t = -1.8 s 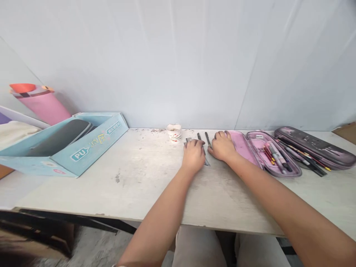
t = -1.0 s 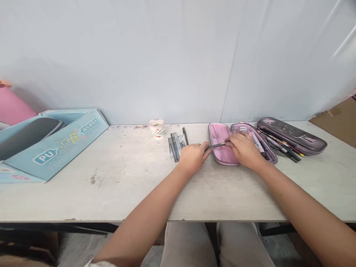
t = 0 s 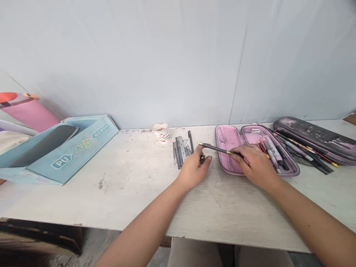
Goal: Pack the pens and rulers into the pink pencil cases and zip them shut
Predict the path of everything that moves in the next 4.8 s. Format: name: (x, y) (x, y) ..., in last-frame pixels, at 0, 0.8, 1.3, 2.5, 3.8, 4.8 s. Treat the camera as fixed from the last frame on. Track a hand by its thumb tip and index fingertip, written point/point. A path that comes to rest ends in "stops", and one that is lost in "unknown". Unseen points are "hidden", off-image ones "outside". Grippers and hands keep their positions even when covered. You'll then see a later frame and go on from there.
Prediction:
black pen with gold trim: (219, 150) (228, 148) (220, 153) (256, 140) hidden hidden
black pen: (191, 142) (191, 142) (191, 142) (192, 135) (235, 135) (254, 142)
clear gray set square: (186, 147) (186, 147) (186, 147) (186, 147) (186, 147) (190, 157)
clear gray straight ruler: (181, 151) (181, 151) (181, 151) (181, 151) (181, 151) (178, 143)
left hand: (210, 157)/(208, 147) (204, 153)/(207, 156) (202, 155)/(205, 157) (204, 148)/(205, 141) (235, 166)/(245, 149) (189, 156)/(187, 145)
right hand: (233, 156)/(230, 156) (249, 147)/(243, 147) (239, 151)/(233, 154) (249, 147)/(250, 148) (240, 156)/(244, 152) (246, 159)/(245, 157)

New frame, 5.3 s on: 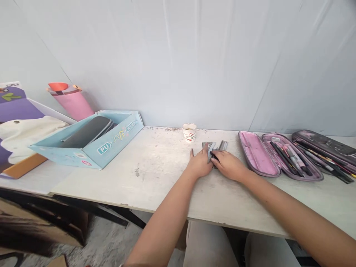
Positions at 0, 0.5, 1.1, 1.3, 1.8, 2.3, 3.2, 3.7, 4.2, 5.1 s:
clear gray set square: (208, 148) (200, 148) (244, 137) (260, 141) (256, 147) (255, 144) hidden hidden hidden hidden
clear gray straight ruler: (222, 148) (222, 148) (222, 148) (222, 148) (224, 147) (226, 147) (250, 132) (252, 146) (254, 149) (254, 149)
clear gray protractor: (234, 147) (234, 147) (234, 147) (234, 147) (234, 147) (234, 147) (234, 147) (230, 144) (227, 141) (264, 150)
left hand: (212, 161)/(209, 145) (196, 139)/(200, 143) (241, 154)/(243, 139) (259, 156)/(258, 142) (243, 149)/(239, 143) (227, 151)/(214, 149) (252, 156)/(254, 149) (239, 152)/(231, 146) (231, 150)/(215, 141) (262, 166)/(258, 147)
right hand: (213, 159)/(211, 153) (199, 154)/(206, 152) (247, 142)/(241, 139) (260, 144)/(262, 134) (258, 151)/(254, 148) (254, 150)/(249, 146) (255, 141)/(252, 134) (256, 150)/(254, 148) (255, 151)/(252, 147) (267, 145)/(263, 143)

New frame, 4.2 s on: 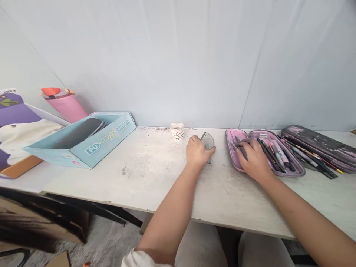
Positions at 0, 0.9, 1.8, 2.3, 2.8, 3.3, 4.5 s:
clear gray protractor: (207, 141) (245, 148) (240, 151) (240, 151) (240, 151) (240, 151) hidden
clear gray set square: (209, 160) (209, 160) (203, 155) (216, 140) (240, 148) (240, 148) hidden
pink and gray zip pencil case: (261, 152) (261, 152) (261, 152) (261, 152) (255, 149) (244, 156) (232, 144)
left hand: (215, 149)/(200, 141) (243, 165)/(241, 146) (202, 158)/(203, 152) (212, 149)/(216, 141) (226, 163)/(233, 157) (259, 186)/(258, 172) (261, 130)/(242, 132)
right hand: (238, 150)/(235, 145) (251, 143)/(248, 141) (237, 144)/(235, 142) (224, 143)/(222, 136) (279, 139)/(280, 136) (280, 142)/(276, 146) (254, 154)/(249, 152)

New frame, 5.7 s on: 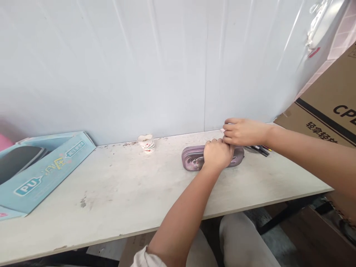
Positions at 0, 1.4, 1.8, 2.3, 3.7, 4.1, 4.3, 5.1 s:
pink and gray zip pencil case: (211, 156) (218, 142) (234, 137) (222, 149) (126, 163) (124, 162) (123, 159) (122, 157)
pink and gray zip pencil case: (260, 136) (260, 136) (260, 136) (260, 136) (260, 136) (260, 136) (260, 136) (248, 132)
bunch of pens and rulers: (258, 150) (258, 150) (258, 150) (258, 150) (258, 150) (258, 150) (258, 150) (243, 138)
left hand: (232, 143)/(225, 148) (204, 111)/(208, 116) (218, 111)/(225, 113) (216, 150)/(206, 148) (124, 183)/(118, 165) (126, 178)/(116, 169) (134, 170)/(127, 164) (265, 150)/(244, 133)
right hand: (229, 138)/(229, 142) (212, 129)/(212, 115) (246, 124)/(244, 118) (231, 149)/(228, 149) (125, 166)/(135, 158) (137, 178)/(143, 170) (175, 163)/(176, 160) (263, 133)/(258, 128)

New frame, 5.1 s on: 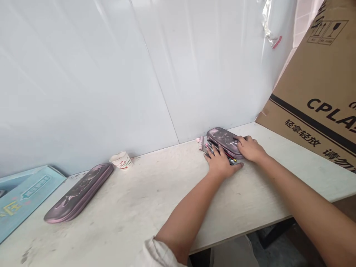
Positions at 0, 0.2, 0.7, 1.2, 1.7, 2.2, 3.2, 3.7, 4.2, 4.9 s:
pink and gray zip pencil case: (226, 142) (223, 143) (199, 154) (184, 162) (185, 157) (168, 145) (161, 158) (165, 160) (162, 160) (180, 153)
bunch of pens and rulers: (218, 151) (211, 152) (182, 163) (165, 173) (170, 181) stops
left hand: (241, 165)/(219, 145) (231, 164)/(214, 147) (197, 180)/(186, 158) (175, 185)/(167, 163) (173, 181)/(170, 160) (157, 170)/(149, 159) (159, 169)/(160, 158) (161, 168)/(165, 158) (152, 169)/(156, 157) (158, 169)/(154, 157)
right hand: (239, 142)/(236, 136) (233, 146)/(231, 139) (201, 161)/(203, 153) (182, 170)/(185, 161) (184, 167)/(191, 152) (173, 177)/(172, 162) (180, 164)/(180, 162) (183, 162)/(182, 161) (184, 160)/(182, 161) (186, 157)/(185, 158)

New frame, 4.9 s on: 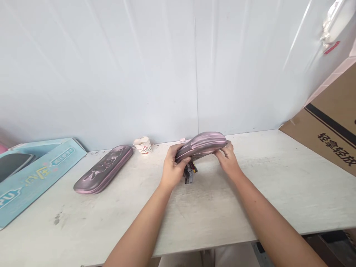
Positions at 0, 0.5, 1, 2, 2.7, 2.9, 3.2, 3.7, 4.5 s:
pink and gray zip pencil case: (201, 146) (182, 140) (176, 141) (174, 155) (236, 153) (253, 156) (257, 156) (253, 156) (231, 160)
left hand: (189, 157)/(185, 145) (185, 154)/(180, 148) (179, 151)/(177, 150) (186, 155)/(173, 149) (213, 158)/(212, 147) (227, 159)/(221, 147) (252, 171)/(242, 155) (255, 173)/(246, 159) (174, 167)/(176, 162)
right hand: (214, 151)/(211, 151) (216, 151)/(214, 152) (215, 153)/(214, 155) (200, 165)/(203, 160) (264, 156)/(262, 151) (283, 157)/(279, 154) (268, 161)/(262, 154) (253, 167)/(247, 157) (194, 147)/(190, 143)

